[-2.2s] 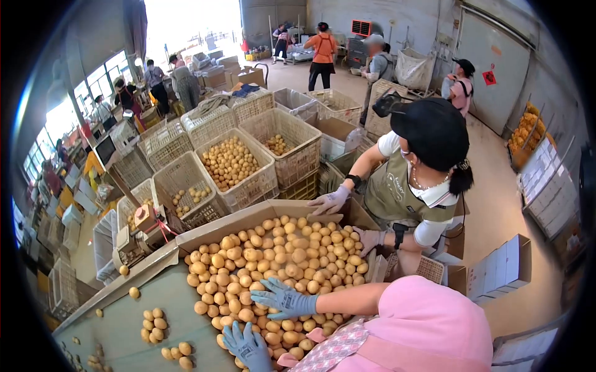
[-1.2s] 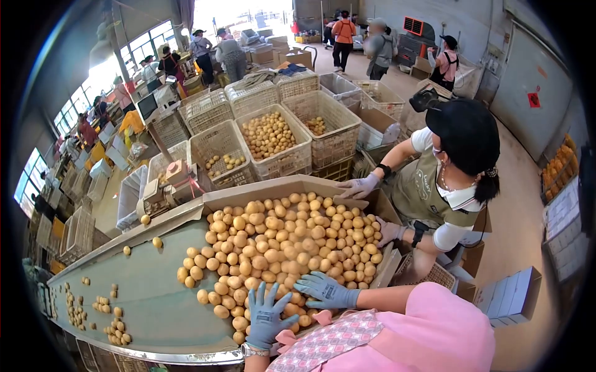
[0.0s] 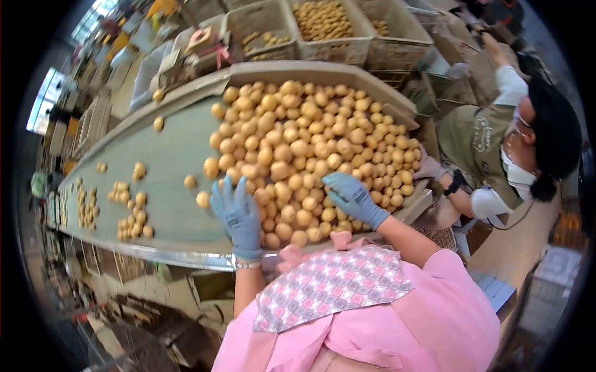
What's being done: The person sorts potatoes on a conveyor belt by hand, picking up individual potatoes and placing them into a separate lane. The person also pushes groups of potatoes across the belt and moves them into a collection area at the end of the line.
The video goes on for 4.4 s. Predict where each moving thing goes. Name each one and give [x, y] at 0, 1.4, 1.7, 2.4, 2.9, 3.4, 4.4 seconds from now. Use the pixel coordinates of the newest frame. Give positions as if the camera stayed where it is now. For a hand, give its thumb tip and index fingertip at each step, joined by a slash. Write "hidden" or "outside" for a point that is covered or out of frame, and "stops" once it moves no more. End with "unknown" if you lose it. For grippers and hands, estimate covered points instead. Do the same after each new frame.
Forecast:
left hand: [252, 195]/[249, 179] [210, 169]/[203, 155] [238, 129]/[233, 119] [255, 215]/[246, 190] [227, 201]/[227, 193] [228, 274]/[217, 264] [226, 275]/[212, 265]
right hand: [331, 196]/[325, 183] [259, 153]/[252, 131] [295, 196]/[285, 177] [337, 83]/[324, 82] [287, 130]/[283, 109] [268, 253]/[249, 238] [272, 274]/[259, 261]

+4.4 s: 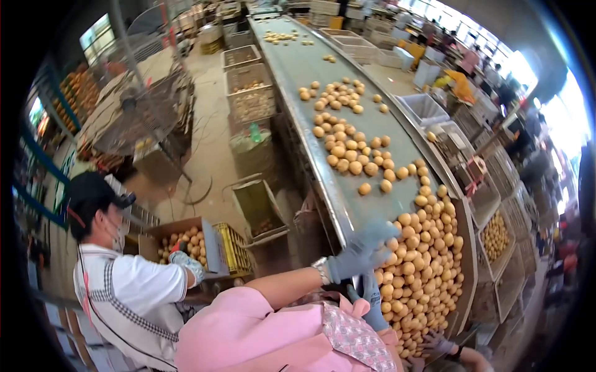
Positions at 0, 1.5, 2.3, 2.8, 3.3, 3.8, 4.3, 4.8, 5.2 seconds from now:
round tan potato: hidden hidden hidden hidden hidden hidden hidden [436, 264] [463, 286]
left hand: [384, 254]/[390, 241] [397, 239]/[405, 236] [412, 248]/[424, 244] [378, 167]/[381, 162] [391, 228]/[403, 223] [413, 204]/[428, 201] [370, 147]/[373, 143] [397, 234]/[408, 226] [401, 225]/[407, 218]
right hand: [359, 284]/[362, 269] [401, 303]/[410, 292] [431, 230]/[431, 228] [479, 267]/[478, 265] [397, 290]/[411, 280] [389, 319]/[394, 312] [420, 299]/[429, 292] [433, 263]/[435, 264] [461, 295]/[463, 285]

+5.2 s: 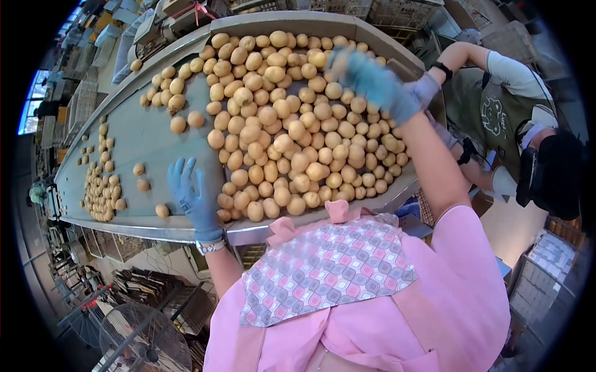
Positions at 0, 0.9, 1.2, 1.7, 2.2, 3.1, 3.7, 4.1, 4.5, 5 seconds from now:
pair of yellow potatoes: hidden hidden hidden hidden [317, 122] [332, 154] [313, 168] [287, 179] [222, 216] hidden
left hand: [199, 173]/[193, 159] [170, 168]/[158, 155] [264, 145]/[263, 114] [206, 160]/[204, 142] [215, 115]/[209, 109] [267, 58]/[257, 11] [132, 168]/[125, 156] [153, 209]/[151, 203] [185, 224]/[173, 193] [234, 256]/[213, 244]
right hand: [353, 74]/[337, 62] [317, 113]/[321, 101] [328, 99]/[321, 85] [320, 102]/[321, 77] [329, 99]/[298, 111] [336, 145]/[321, 136] [322, 143]/[298, 150] [286, 174]/[271, 160] [233, 228]/[201, 193] [170, 315]/[144, 324]

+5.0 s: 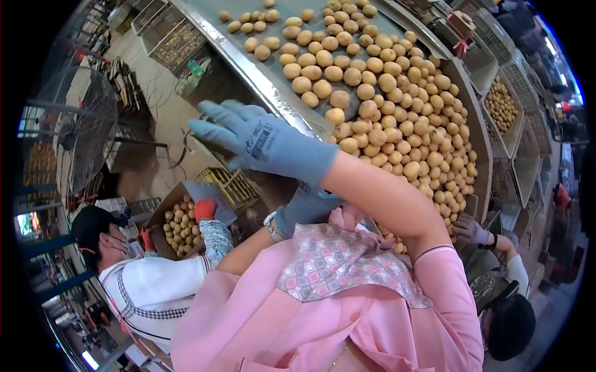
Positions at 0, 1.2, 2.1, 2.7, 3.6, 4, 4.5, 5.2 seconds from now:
pair of blemished potatoes: hidden hidden hidden hidden hidden hidden [356, 63] [382, 123]
left hand: [341, 191]/[341, 167] [321, 43]/[324, 26] [329, 88]/[330, 81] outside [330, 77]/[344, 68] [355, 78]/[366, 64] [314, 4]/outside [387, 105]/[405, 88]
right hand: [241, 161]/[210, 131] [487, 44]/[508, 36] [394, 56]/[409, 48] [303, 10]/outside [401, 72]/[403, 66] [368, 49]/[373, 34] [357, 66]/[355, 60] [384, 116]/[388, 105]

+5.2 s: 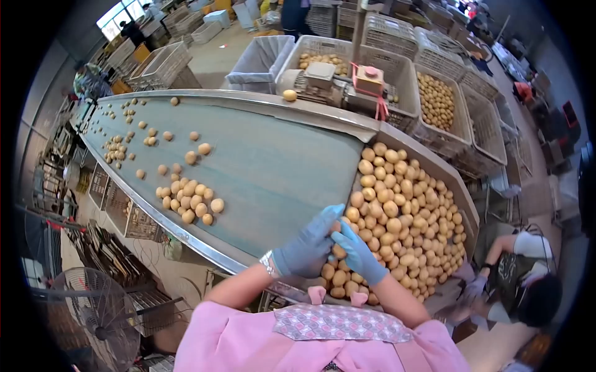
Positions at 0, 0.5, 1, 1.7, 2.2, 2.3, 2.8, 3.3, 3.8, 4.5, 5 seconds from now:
pair of blemished potatoes: [337, 240] [343, 247] [332, 134] hidden hidden hidden hidden hidden hidden hidden hidden
left hand: [330, 234]/[336, 207] [229, 219]/[229, 204] [271, 242]/[269, 230] [288, 272]/[288, 243] [206, 288]/[202, 285] [203, 278]/[190, 272] [241, 197]/[241, 183] [382, 267]/[395, 253] [356, 259]/[362, 245] [362, 281]/[375, 264] [354, 260]/[364, 248]
right hand: [335, 235]/[334, 216] [357, 230]/[335, 232] [347, 125]/[324, 126] [307, 284]/[300, 249] [336, 290]/[333, 267] [353, 294]/[349, 278] [393, 295]/[390, 285] [395, 207]/[403, 191] [410, 217]/[415, 199] [394, 250]/[399, 240] [445, 264]/[445, 258]

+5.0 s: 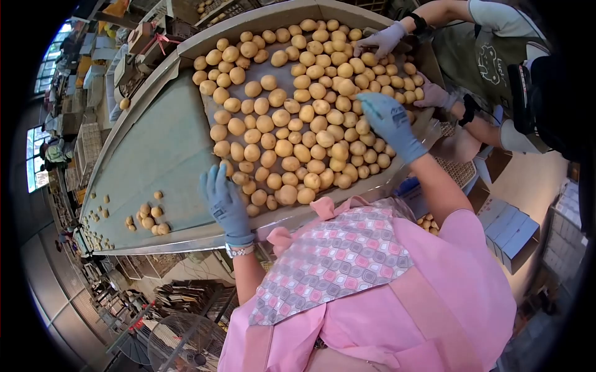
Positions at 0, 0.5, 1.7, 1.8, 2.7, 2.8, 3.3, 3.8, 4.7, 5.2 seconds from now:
round pale yellow potato: hidden hidden hidden hidden [330, 140] [329, 145] [347, 159] hidden hidden hidden
left hand: [231, 181]/[227, 165] [300, 194]/[300, 171] [209, 180]/[201, 165] [212, 177]/[206, 162] [217, 177]/[202, 165] [242, 180]/[232, 161] [174, 191]/[163, 177] [244, 186]/[237, 193] [241, 168]/[236, 165] [239, 168]/[233, 164]
right hand: [364, 108]/[359, 99] [308, 145]/[293, 130] [326, 60]/[319, 49] [325, 68]/[315, 49] [333, 123]/[309, 131] [332, 127]/[306, 134] [354, 155]/[342, 145] [292, 176]/[283, 174] [303, 31]/[285, 39] outside

